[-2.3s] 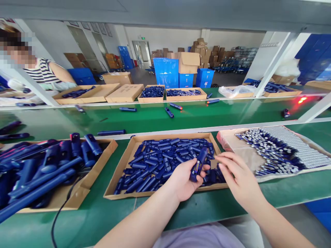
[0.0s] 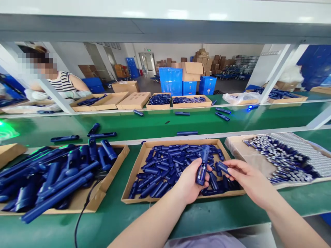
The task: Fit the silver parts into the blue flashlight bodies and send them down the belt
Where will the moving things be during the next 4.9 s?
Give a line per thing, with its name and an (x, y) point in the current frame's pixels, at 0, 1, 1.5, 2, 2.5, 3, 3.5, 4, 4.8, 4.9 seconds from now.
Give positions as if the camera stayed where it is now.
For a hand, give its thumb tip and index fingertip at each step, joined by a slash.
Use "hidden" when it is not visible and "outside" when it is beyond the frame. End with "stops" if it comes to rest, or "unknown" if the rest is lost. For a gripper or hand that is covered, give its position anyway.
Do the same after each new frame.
blue flashlight body: (203, 165) (207, 168) (202, 164) (189, 123) (192, 118) stops
blue flashlight body: (103, 135) (103, 135) (103, 135) (103, 135) (178, 151) (262, 169) (245, 165) (225, 172) (231, 166) (231, 166)
small blue battery cover: (223, 167) (206, 170) (202, 169) hidden hidden hidden hidden hidden hidden hidden
left hand: (203, 162)/(207, 163) (205, 160)/(213, 164) (207, 162)/(206, 167) (192, 127)/(190, 127) (172, 122)/(172, 120) (237, 165)/(224, 168) (230, 165)/(241, 176) (229, 172)/(233, 169) (221, 162)/(232, 166) (220, 161)/(231, 165)
right hand: (227, 168)/(222, 164) (212, 174)/(204, 173) (247, 199)/(240, 189) unknown

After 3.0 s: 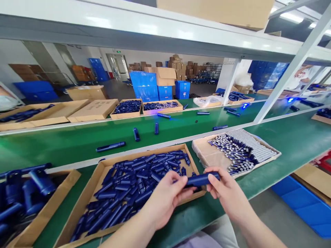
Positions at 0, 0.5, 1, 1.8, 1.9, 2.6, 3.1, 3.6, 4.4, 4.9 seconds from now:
blue flashlight body: (202, 180) (171, 191) (135, 212) (158, 198) (160, 197) (164, 187) (157, 196) (163, 186) (164, 185) (168, 181)
left hand: (190, 176)/(182, 180) (189, 174)/(199, 184) (186, 183)/(191, 179) (181, 173)/(190, 175) (181, 172)/(190, 175) (179, 171)/(187, 173) (180, 170)/(190, 169) (181, 172)/(188, 168) (180, 171)/(189, 174) (189, 184)/(190, 175)
right hand: (206, 176)/(203, 172) (227, 171)/(226, 172) (221, 166)/(223, 169) (193, 188)/(191, 186) (190, 187)/(189, 186) (182, 202)/(177, 184) (234, 166)/(234, 168) (191, 182)/(194, 184) (227, 159)/(225, 160) (214, 165)/(211, 165)

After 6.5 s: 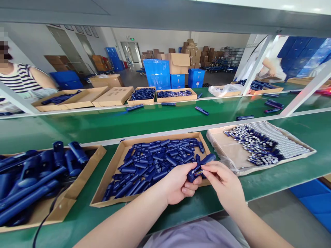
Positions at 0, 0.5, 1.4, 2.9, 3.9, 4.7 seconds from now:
blue flashlight body: (201, 167) (188, 158) (180, 155) (186, 158) stops
silver and blue battery: (199, 172) (188, 164) hidden hidden hidden hidden
left hand: (198, 163)/(200, 174) (190, 158)/(191, 163) (183, 157)/(185, 158) (182, 154)/(191, 161) (184, 154)/(189, 163) (186, 155)/(190, 168)
right hand: (206, 171)/(201, 169) (216, 162)/(212, 152) (207, 174)/(197, 173) (188, 165)/(189, 156) (192, 165)/(189, 155) (189, 164)/(185, 158)

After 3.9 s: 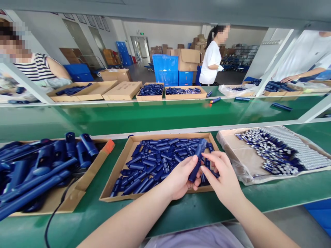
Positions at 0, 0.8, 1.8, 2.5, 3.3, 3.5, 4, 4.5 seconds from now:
blue flashlight body: (197, 160) (197, 162) (199, 161) (196, 158) (193, 154) stops
left hand: (197, 155)/(201, 165) (200, 157)/(202, 170) (199, 158)/(201, 166) (196, 156)/(199, 161) (192, 155)/(195, 160) stops
right hand: (204, 167)/(201, 157) (202, 166)/(197, 159) (202, 167)/(202, 167) (205, 171)/(205, 170) (198, 174)/(195, 175) stops

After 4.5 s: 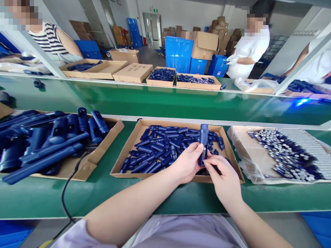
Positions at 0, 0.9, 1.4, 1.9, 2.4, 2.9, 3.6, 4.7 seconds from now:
blue flashlight body: (203, 145) (203, 145) (207, 148) (206, 146) (205, 145) (205, 143) (207, 146) (209, 148)
small blue battery cover: hidden hidden hidden hidden hidden (225, 162) (210, 156) (205, 156)
left hand: (205, 143)/(205, 150) (206, 144)/(207, 151) (209, 147)/(212, 153) (206, 144)/(209, 151) (203, 144)/(208, 150) (203, 143)/(206, 144) (206, 145)/(213, 146) (205, 145)/(213, 153)
right hand: (207, 163)/(204, 165) (206, 165)/(203, 168) (211, 169)/(205, 171) (214, 167)/(207, 166) (211, 167)/(205, 166) (227, 157)/(223, 143) (209, 156)/(209, 148) (211, 156)/(207, 150)

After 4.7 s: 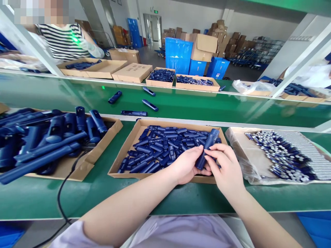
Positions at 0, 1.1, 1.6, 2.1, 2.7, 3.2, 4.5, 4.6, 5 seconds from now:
blue flashlight body: (207, 149) (206, 96) (295, 111) stops
blue flashlight body: (134, 113) (134, 113) (190, 98) (208, 151) (201, 150) (197, 148) (207, 155) (209, 155) (212, 154)
left hand: (204, 145)/(212, 154) (195, 111)/(193, 108) (183, 109)/(182, 107) (200, 139)/(210, 146) (197, 140)/(207, 145) (195, 139)/(202, 143) (202, 143)/(208, 147) (203, 145)/(208, 147) (207, 147)/(209, 148)

